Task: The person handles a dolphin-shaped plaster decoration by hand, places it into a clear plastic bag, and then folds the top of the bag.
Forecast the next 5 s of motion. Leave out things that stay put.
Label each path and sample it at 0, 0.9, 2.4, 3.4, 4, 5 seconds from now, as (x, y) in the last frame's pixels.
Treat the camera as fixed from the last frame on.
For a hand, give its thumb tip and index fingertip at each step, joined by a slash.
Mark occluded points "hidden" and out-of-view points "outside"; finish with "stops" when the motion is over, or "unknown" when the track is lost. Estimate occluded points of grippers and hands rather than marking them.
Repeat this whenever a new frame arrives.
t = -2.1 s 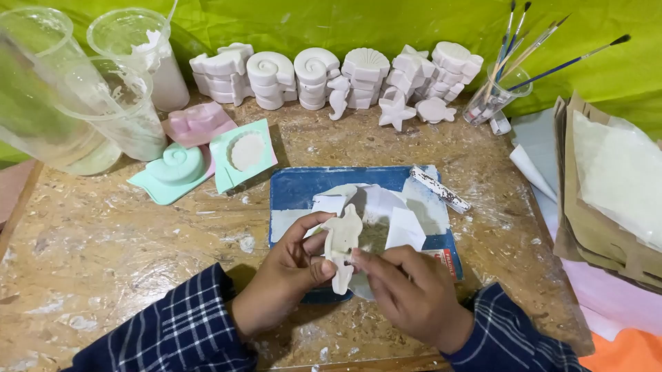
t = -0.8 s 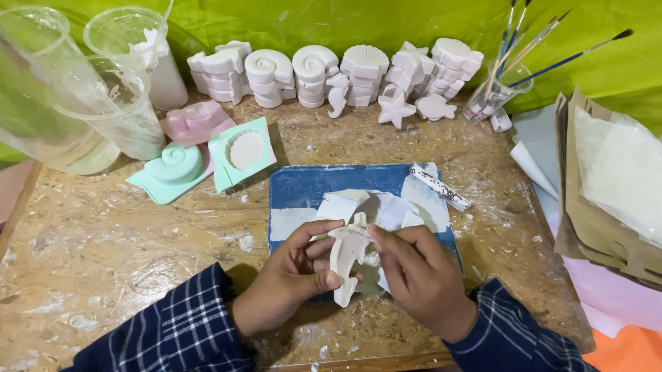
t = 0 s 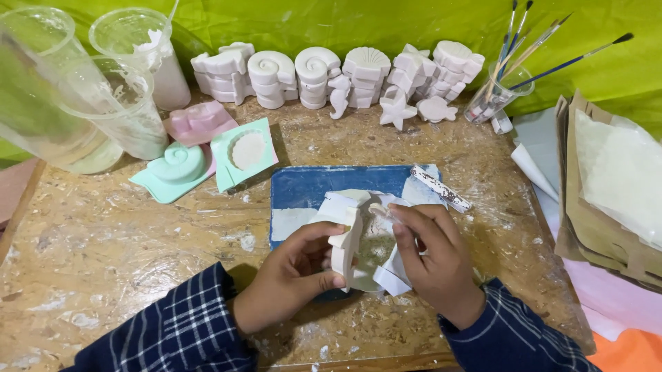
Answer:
white plaster dolphin: (345, 248) (348, 244) (344, 243) (339, 242) (327, 231) (350, 243)
thin wooden stick: (385, 212) (365, 236) (359, 241) (351, 251) (349, 266) (394, 222)
left hand: (343, 282)/(343, 233) (342, 274)/(345, 230) (343, 285)/(341, 212) (339, 290)/(336, 200) (337, 283)/(321, 197) (350, 284)/(352, 236)
right hand: (399, 230)/(394, 208) (385, 246)/(378, 227) (384, 248)/(373, 234) (377, 255)/(364, 244) (374, 265)/(357, 256) (408, 238)/(396, 206)

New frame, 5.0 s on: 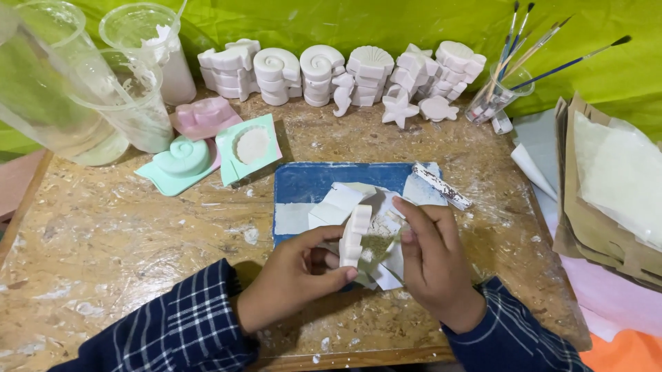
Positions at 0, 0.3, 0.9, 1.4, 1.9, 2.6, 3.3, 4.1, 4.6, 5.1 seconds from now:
white plaster dolphin: (354, 238) (354, 236) (352, 233) (349, 230) (345, 226) (342, 222) (340, 227) (337, 220) (332, 213) (329, 218)
thin wooden stick: (397, 217) (376, 216) (363, 231) (363, 235) (362, 238) (352, 248) (346, 253) (340, 260) (344, 265) (421, 185)
left hand: (354, 277)/(356, 230) (356, 277)/(358, 232) (346, 270)/(349, 220) (348, 275)/(344, 212) (345, 269)/(338, 196) (345, 273)/(341, 200) (330, 239)/(345, 215) (328, 234)/(342, 209) (322, 229)/(337, 199) (330, 242)/(332, 199)
right hand: (410, 234)/(400, 201) (398, 233)/(388, 210) (387, 238)/(375, 224) (384, 244)/(375, 227) (381, 251)/(374, 228) (381, 255)/(368, 239) (374, 257)/(363, 247) (367, 262)/(354, 255) (372, 263)/(359, 259) (429, 191)/(424, 173)

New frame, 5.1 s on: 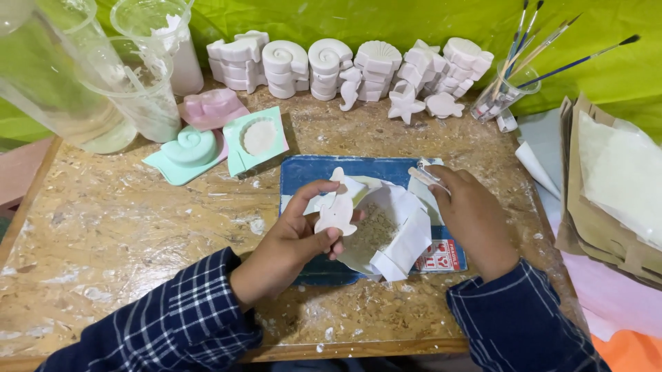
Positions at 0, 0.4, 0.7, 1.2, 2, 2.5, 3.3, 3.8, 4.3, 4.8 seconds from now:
white plaster dolphin: (336, 209) (343, 213) (346, 216) (346, 209) (341, 204) (338, 215) (340, 219) (344, 221) (343, 218) (339, 212)
thin wooden stick: (427, 180) (449, 205) stops
left hand: (338, 233)/(340, 190) (347, 256)/(340, 177) (350, 260)/(344, 181) (344, 244)/(336, 172) (345, 245)/(314, 161) (349, 258)/(313, 171) (348, 261)/(310, 177) (353, 265)/(319, 176) (350, 262)/(318, 175) (346, 254)/(307, 167)
right hand: (434, 186)/(429, 169) (380, 276)/(355, 224) (386, 272)/(357, 210) (374, 294)/(343, 240) (383, 284)/(353, 241) (374, 277)/(365, 204) (384, 256)/(367, 205) (394, 279)/(359, 232) (398, 282)/(350, 247) (415, 280)/(374, 255)

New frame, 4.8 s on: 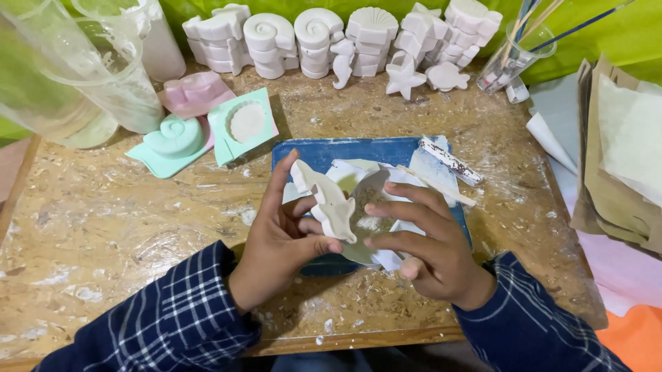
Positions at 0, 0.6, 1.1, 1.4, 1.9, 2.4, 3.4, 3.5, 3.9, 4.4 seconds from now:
white plaster dolphin: (328, 200) (330, 203) (351, 236) (360, 248) (360, 248) (367, 242) (356, 231) (357, 233) (355, 232) (367, 234)
left hand: (336, 246)/(292, 153) (339, 247)/(297, 156) (352, 283)/(322, 175) (358, 298)/(348, 191) (358, 297)/(345, 188) (358, 269)/(365, 215) (347, 282)/(355, 210) (350, 286)/(362, 213) (352, 288)/(358, 217) (360, 280)/(364, 222)
right hand: (410, 274)/(368, 245) (397, 279)/(360, 244) (391, 281)/(362, 213) (384, 278)/(358, 201) (386, 288)/(355, 210) (376, 254)/(367, 218) (397, 291)/(354, 227) (404, 294)/(363, 234) (380, 292)/(350, 221) (378, 251)/(370, 227)

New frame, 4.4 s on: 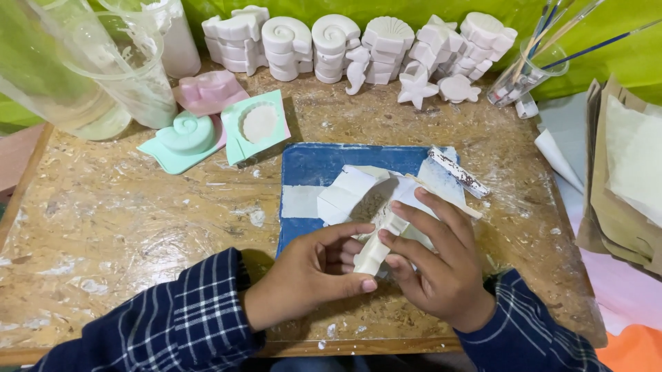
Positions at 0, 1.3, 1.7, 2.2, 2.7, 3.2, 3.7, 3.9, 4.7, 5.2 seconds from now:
white plaster dolphin: (378, 242) (364, 228) (356, 219) (369, 238) (360, 216) (358, 217) (354, 224) (346, 208) (341, 216) (337, 219)
left hand: (370, 288)/(375, 230) (364, 277)/(363, 205) (364, 271)/(350, 193) (362, 272)/(361, 211) (358, 276)/(353, 191) (358, 270)/(357, 191) (351, 270)/(355, 187) (350, 258)/(353, 186) (337, 229)/(345, 209) (336, 233)/(342, 207)
right hand: (391, 260)/(382, 235) (388, 276)/(367, 219) (389, 258)/(376, 218) (402, 274)/(363, 251) (380, 303)/(350, 248) (395, 266)/(381, 204) (374, 281)/(371, 201) (384, 316)/(350, 246) (389, 261)/(377, 234) (382, 282)/(366, 217)

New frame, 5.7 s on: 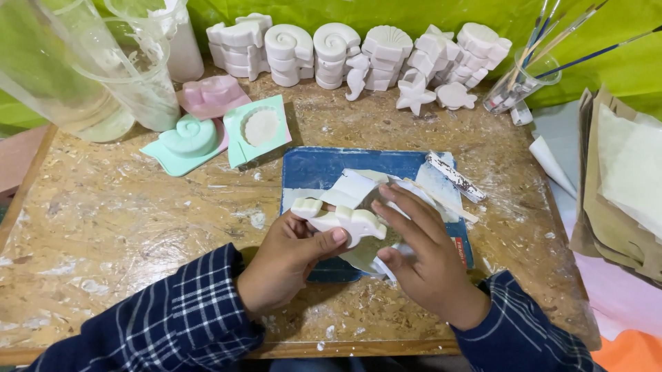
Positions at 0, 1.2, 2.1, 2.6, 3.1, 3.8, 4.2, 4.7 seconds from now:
white plaster dolphin: (342, 220) (365, 233) (347, 213) (349, 226) (350, 227) (352, 235) (351, 232) (349, 227)
left hand: (342, 234)/(349, 215) (348, 254)/(353, 236) (345, 244)/(347, 199) (349, 252)/(360, 207) (354, 257)/(355, 209) (352, 257)/(365, 204) (350, 249)/(365, 204) (348, 252)/(358, 194)
right hand: (380, 253)/(375, 205) (446, 248)/(426, 239) (369, 296)/(355, 221) (388, 279)/(362, 230) (405, 254)/(383, 229) (384, 264)/(372, 212) (387, 278)/(362, 229) (397, 234)/(387, 215)

